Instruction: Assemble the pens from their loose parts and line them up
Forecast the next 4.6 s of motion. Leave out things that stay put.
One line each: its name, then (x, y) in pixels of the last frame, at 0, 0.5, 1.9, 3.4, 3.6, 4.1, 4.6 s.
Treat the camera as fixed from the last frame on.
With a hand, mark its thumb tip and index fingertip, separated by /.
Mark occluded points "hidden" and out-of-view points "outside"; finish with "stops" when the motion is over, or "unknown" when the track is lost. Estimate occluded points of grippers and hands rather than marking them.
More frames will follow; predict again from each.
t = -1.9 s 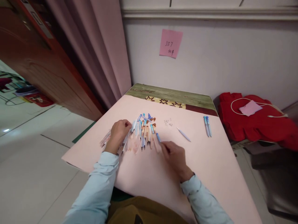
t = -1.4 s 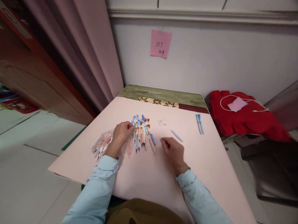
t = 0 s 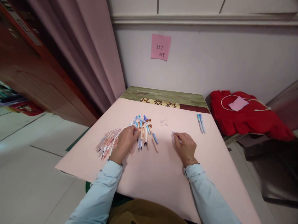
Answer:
left hand: (138, 132)/(137, 134) (141, 135)/(138, 136) (130, 131)/(130, 133) (160, 143)/(160, 134) (159, 142)/(160, 135) (147, 127)/(147, 126) (153, 146)/(155, 149)
right hand: (177, 135)/(175, 135) (176, 135)/(175, 135) (162, 147)/(167, 152) (163, 146)/(167, 151) (163, 146)/(167, 150) (163, 146)/(167, 151) (162, 143)/(165, 146)

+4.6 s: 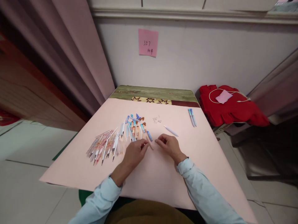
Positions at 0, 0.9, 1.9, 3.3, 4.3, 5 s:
pale blue pen barrel with refill: (171, 131) (171, 131) hidden hidden (169, 130) (165, 126)
blue pen upper section: (149, 136) (153, 135) (139, 119) (147, 124) (141, 121) (140, 121)
left hand: (148, 144)/(149, 147) (150, 133)/(151, 136) (137, 117)/(139, 118) (149, 124)/(149, 124) (140, 121)/(140, 118) (138, 122)/(139, 117)
right hand: (156, 140)/(159, 143) (155, 138)/(156, 138) (155, 123)/(154, 123) (160, 126)/(159, 125) (170, 132)/(171, 130) (166, 127)/(166, 127)

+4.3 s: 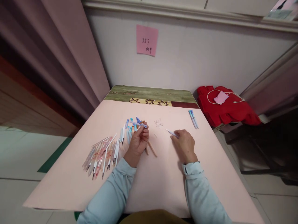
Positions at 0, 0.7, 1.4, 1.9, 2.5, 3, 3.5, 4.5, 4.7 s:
pale blue pen barrel with refill: (173, 134) (170, 130) (163, 135) (159, 132) (162, 133) (155, 133) (153, 135) stops
left hand: (145, 126)/(144, 123) (141, 127)/(142, 121) (149, 128)/(147, 124) (152, 129)/(150, 126) (152, 129)/(151, 128) (153, 129)/(156, 130) (148, 127)/(149, 127) stops
right hand: (175, 136)/(175, 134) (171, 132)/(171, 131) (163, 135)/(161, 133) (162, 134)/(161, 131) (163, 135)/(163, 134) (159, 136)/(157, 142) (155, 139)/(156, 137) (158, 138)/(158, 139) (158, 138)/(157, 142)

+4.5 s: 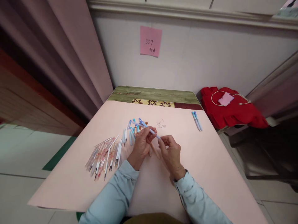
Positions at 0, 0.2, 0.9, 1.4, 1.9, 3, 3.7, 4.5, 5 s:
pale blue pen barrel with refill: (157, 136) (155, 135) (156, 135) (156, 137) (155, 136) (155, 136) (156, 136) (153, 138) (151, 141)
left hand: (150, 128)/(152, 129) (151, 129)/(152, 130) (152, 129)/(154, 129) (151, 128)/(152, 129) (151, 129)/(154, 131) (154, 129)/(155, 130) (156, 130)/(157, 133) (147, 125)/(148, 124) (150, 131)/(149, 130)
right hand: (160, 140)/(161, 141) (160, 139)/(160, 144) (161, 138)/(158, 146) (158, 140)/(159, 141) (157, 139)/(154, 143) (157, 140)/(156, 141) (158, 139)/(155, 144) (156, 140)/(153, 144) (152, 145)/(152, 149)

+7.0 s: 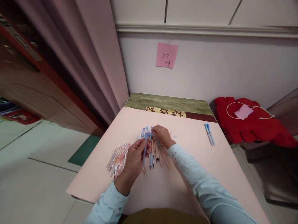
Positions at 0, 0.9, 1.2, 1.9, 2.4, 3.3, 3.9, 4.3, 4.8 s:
pale blue pen barrel with refill: (144, 158) (160, 150) (162, 149) (162, 152) (161, 157) (162, 150) (171, 148) (218, 135) (213, 136)
blue pen upper section: (146, 139) (165, 142) (168, 142) (168, 144) (163, 137) (160, 139) (169, 138) (217, 127) (210, 128)
blue decorative pen topper: hidden (173, 134) (173, 136) (171, 137) (163, 128) (158, 131) (167, 131) (215, 122) (209, 124)
left hand: (149, 140)/(150, 140) (166, 147)/(166, 140) (167, 148)/(167, 141) (167, 149)/(168, 146) (164, 142)/(165, 140) (159, 132)/(158, 129) (163, 138)/(155, 126) (166, 178)/(167, 174) (165, 177)/(167, 175)
right hand: (154, 132)/(152, 133) (176, 135)/(174, 133) (177, 136)/(173, 134) (173, 137)/(171, 136) (178, 134)/(174, 130) (161, 154)/(161, 157) (172, 153)/(174, 154) (218, 137)/(220, 140) (215, 135)/(216, 138)

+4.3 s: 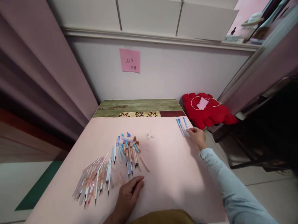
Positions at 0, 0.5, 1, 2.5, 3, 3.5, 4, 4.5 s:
left hand: (144, 184)/(145, 179) (144, 183)/(146, 180) (143, 183)/(145, 180) (131, 156)/(129, 148) (136, 160)/(136, 153) (125, 168)/(129, 163) (117, 178)/(120, 180) (107, 159)/(108, 158)
right hand: (187, 130)/(189, 132) (185, 128)/(187, 130) (189, 128)/(189, 130) (145, 170)/(149, 166) (148, 161)/(152, 162) (151, 159)/(151, 161) (142, 174)/(142, 174) (146, 165)/(147, 166)

